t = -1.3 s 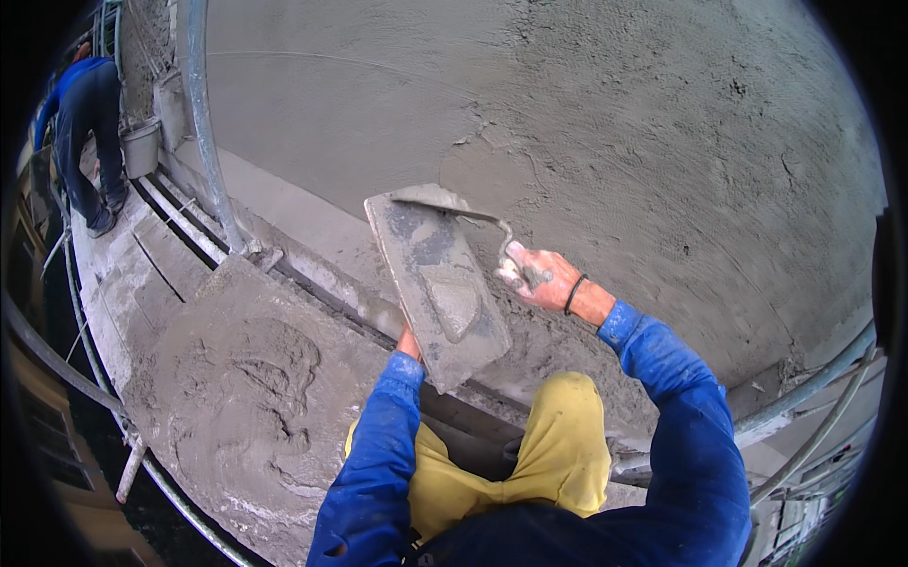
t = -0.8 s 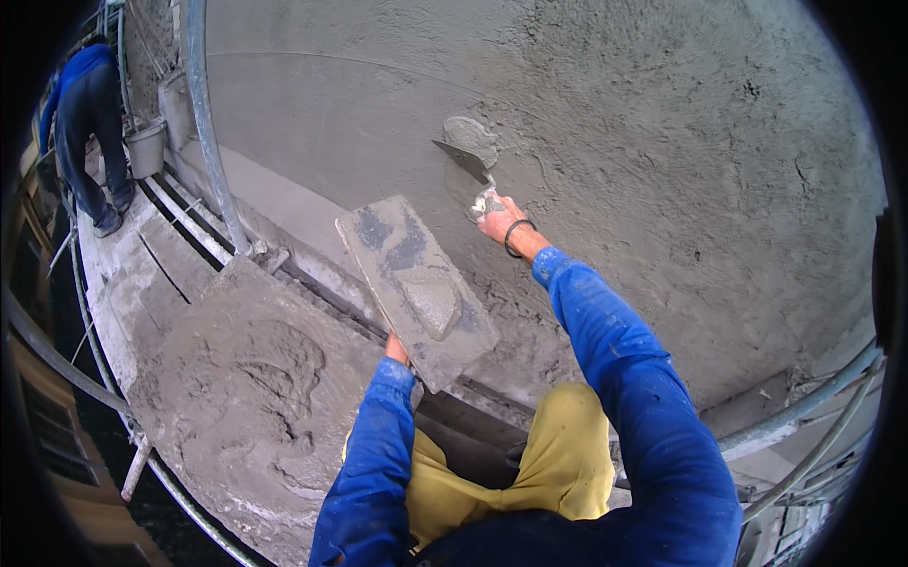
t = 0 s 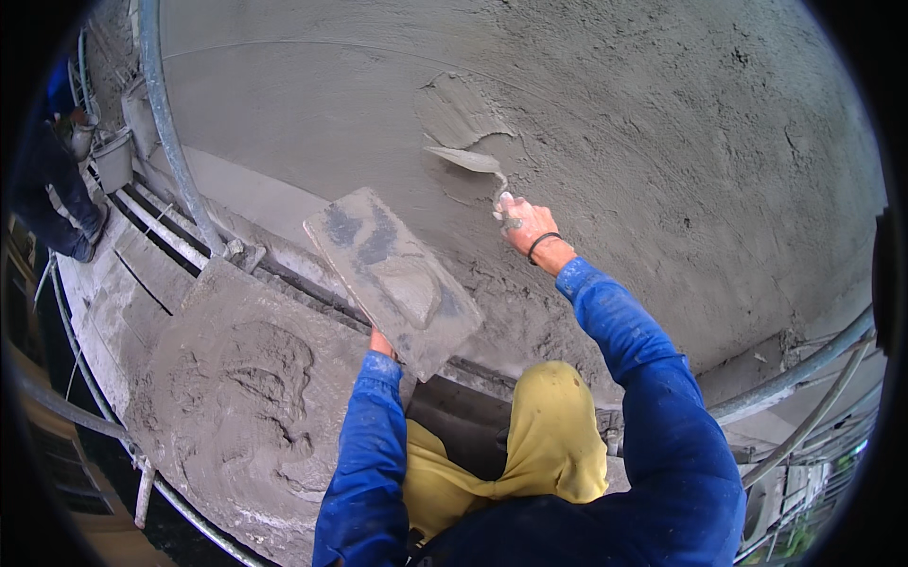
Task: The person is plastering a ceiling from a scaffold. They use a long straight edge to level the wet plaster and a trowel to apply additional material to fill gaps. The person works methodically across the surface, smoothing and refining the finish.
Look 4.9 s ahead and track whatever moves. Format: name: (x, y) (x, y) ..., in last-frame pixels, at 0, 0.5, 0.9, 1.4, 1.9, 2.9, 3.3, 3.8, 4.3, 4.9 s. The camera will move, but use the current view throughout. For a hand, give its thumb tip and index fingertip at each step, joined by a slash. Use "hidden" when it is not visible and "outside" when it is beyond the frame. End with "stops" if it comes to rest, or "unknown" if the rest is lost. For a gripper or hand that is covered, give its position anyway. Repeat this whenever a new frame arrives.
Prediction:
pointed steel trowel: (480, 164) (543, 141) (512, 267) (511, 287) (545, 314) (576, 235) (651, 272) (563, 263) (633, 205) (680, 240)
rectangular wooden plastering float: (393, 282) (386, 280) (423, 279) (442, 287) (458, 304) (293, 327) (320, 316) (345, 319) (299, 330) (311, 319)
left hand: (381, 302)/(399, 296) (380, 295)/(397, 294) (424, 289)/(439, 293) (421, 301)/(435, 301) (452, 315)/(463, 315) (320, 348)/(329, 344) (335, 338)/(343, 336) (347, 331)/(356, 326) (316, 354)/(327, 349) (327, 343)/(337, 340)
right hand: (506, 223)/(508, 204) (545, 216)/(556, 199) (527, 328)/(530, 308) (564, 339)/(559, 312) (596, 347)/(586, 323) (574, 291)/(581, 278) (645, 311)/(653, 303) (573, 319)/(575, 298) (631, 263)/(634, 248) (680, 287)/(686, 276)

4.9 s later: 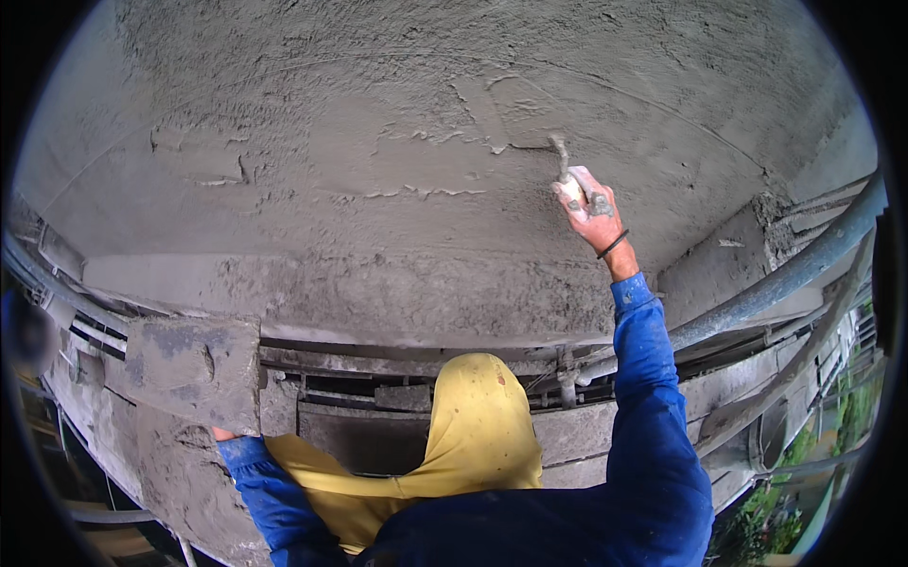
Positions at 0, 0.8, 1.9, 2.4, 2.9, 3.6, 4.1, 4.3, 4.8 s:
pointed steel trowel: (535, 128) (382, 211) (409, 230) (408, 328) (409, 274) (353, 306) (207, 427) (227, 458) (267, 479)
rectangular wooden plastering float: (191, 373) (164, 414) (179, 403) (170, 410) (147, 449) outside (281, 559) stops
left hand: (209, 388)/(222, 380) (186, 432)/(197, 423) (196, 417)/(208, 409) (186, 428)/(197, 419) (158, 454)/(167, 443) outside outside stops
right hand: (559, 194)/(567, 174) (404, 257)/(409, 243) (423, 279)/(430, 268) (451, 345)/(438, 327) (433, 302)/(430, 283) (395, 316)/(394, 299) (241, 430)/(226, 417) (261, 461)/(248, 454) (284, 480)/(287, 473)

